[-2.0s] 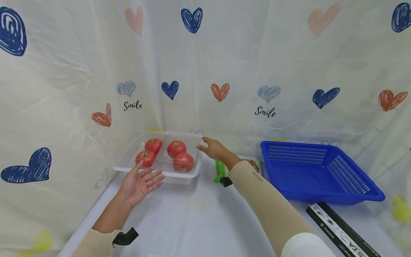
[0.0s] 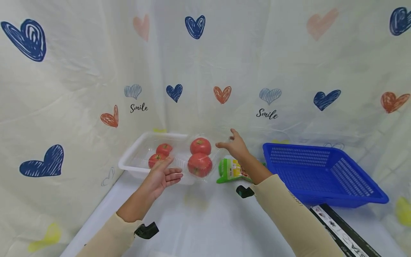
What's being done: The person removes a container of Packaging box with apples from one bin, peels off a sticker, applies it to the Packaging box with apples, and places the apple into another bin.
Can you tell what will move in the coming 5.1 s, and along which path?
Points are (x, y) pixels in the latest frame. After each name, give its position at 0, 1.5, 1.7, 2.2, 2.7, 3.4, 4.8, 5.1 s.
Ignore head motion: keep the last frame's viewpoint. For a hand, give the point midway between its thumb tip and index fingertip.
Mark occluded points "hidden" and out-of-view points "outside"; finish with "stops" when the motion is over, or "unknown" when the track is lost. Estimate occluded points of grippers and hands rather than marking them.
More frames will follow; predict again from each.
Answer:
clear plastic box with two apples: (200, 156) (237, 192) (237, 198) (241, 203) stops
left hand: (177, 158) (211, 177) (213, 179) (219, 186) (219, 186) (214, 189) outside outside
right hand: (230, 136) (274, 193) (274, 202) (279, 213) (276, 213) (277, 217) outside outside

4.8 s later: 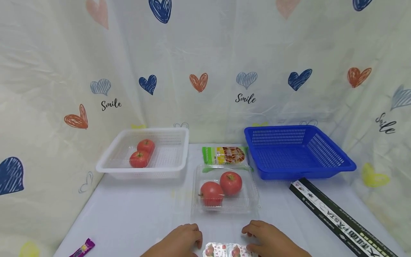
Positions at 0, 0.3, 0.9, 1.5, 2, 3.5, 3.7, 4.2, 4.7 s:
fruit label sticker: (215, 250) (215, 250) (218, 251) (218, 243) (223, 246) (234, 249) (234, 248) (235, 250) (235, 229)
left hand: (203, 255) (204, 255) (209, 252) (210, 238) (219, 238) (211, 241) (210, 242) (208, 242) (202, 220)
right hand: (251, 245) (239, 250) (240, 251) (247, 246) (230, 243) (239, 249) (242, 247) (242, 243) (241, 223)

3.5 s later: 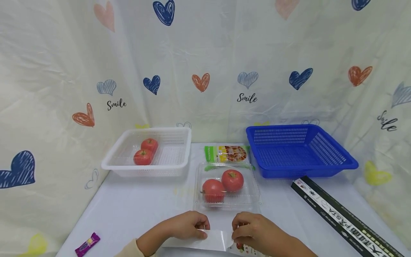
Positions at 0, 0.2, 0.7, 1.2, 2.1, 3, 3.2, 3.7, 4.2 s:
fruit label sticker: (235, 243) (235, 243) (236, 244) (236, 225) (229, 184) (227, 179) stops
left hand: (212, 237) (211, 238) (210, 238) (204, 216) (204, 189) stops
right hand: (240, 243) (243, 241) (243, 238) (241, 218) (233, 181) (230, 178) (231, 179) (228, 180) (225, 175)

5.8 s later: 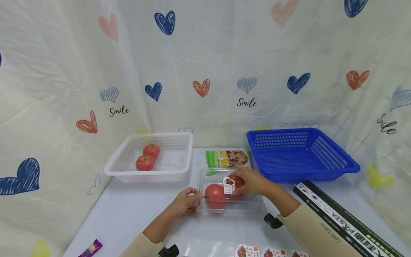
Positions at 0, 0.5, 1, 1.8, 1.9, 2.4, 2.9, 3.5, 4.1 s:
clear plastic box with two apples: (228, 191) (228, 191) (228, 195) (227, 205) (228, 205) (233, 203) (235, 200) (246, 184) (274, 155)
fruit label sticker: (229, 185) (230, 186) (230, 186) (231, 192) (231, 192) (233, 192) (235, 188) (244, 172) (274, 145)
left hand: (206, 195) (206, 178) (209, 171) (212, 187) (213, 191) (216, 201) (218, 197) (228, 182) (246, 176)
right hand: (236, 186) (252, 195) (259, 230) (258, 211) (258, 207) (255, 198) (258, 194) (270, 177) (299, 148)

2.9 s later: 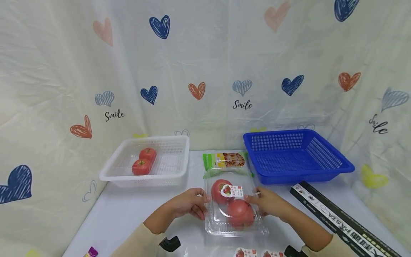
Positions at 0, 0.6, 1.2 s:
clear plastic box with two apples: (232, 202) (242, 186) (270, 156)
fruit label sticker: (232, 191) (241, 174) (270, 147)
left hand: (215, 200) (225, 184) (243, 178)
right hand: (255, 196) (266, 178) (294, 149)

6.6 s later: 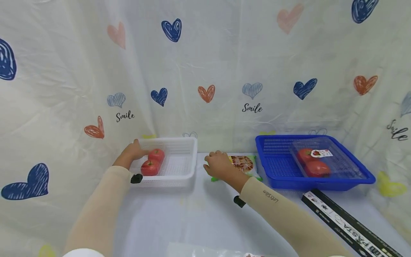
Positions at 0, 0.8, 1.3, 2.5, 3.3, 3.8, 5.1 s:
clear plastic box with two apples: (150, 161) (162, 161) (166, 160) (172, 160) (191, 183) (208, 204) (234, 206)
left hand: (150, 147) (154, 151) (158, 152) (153, 139) (170, 162) (181, 180) (203, 207)
right hand: (210, 165) (182, 165) (181, 161) (197, 158) (221, 182) (240, 197) (270, 187)

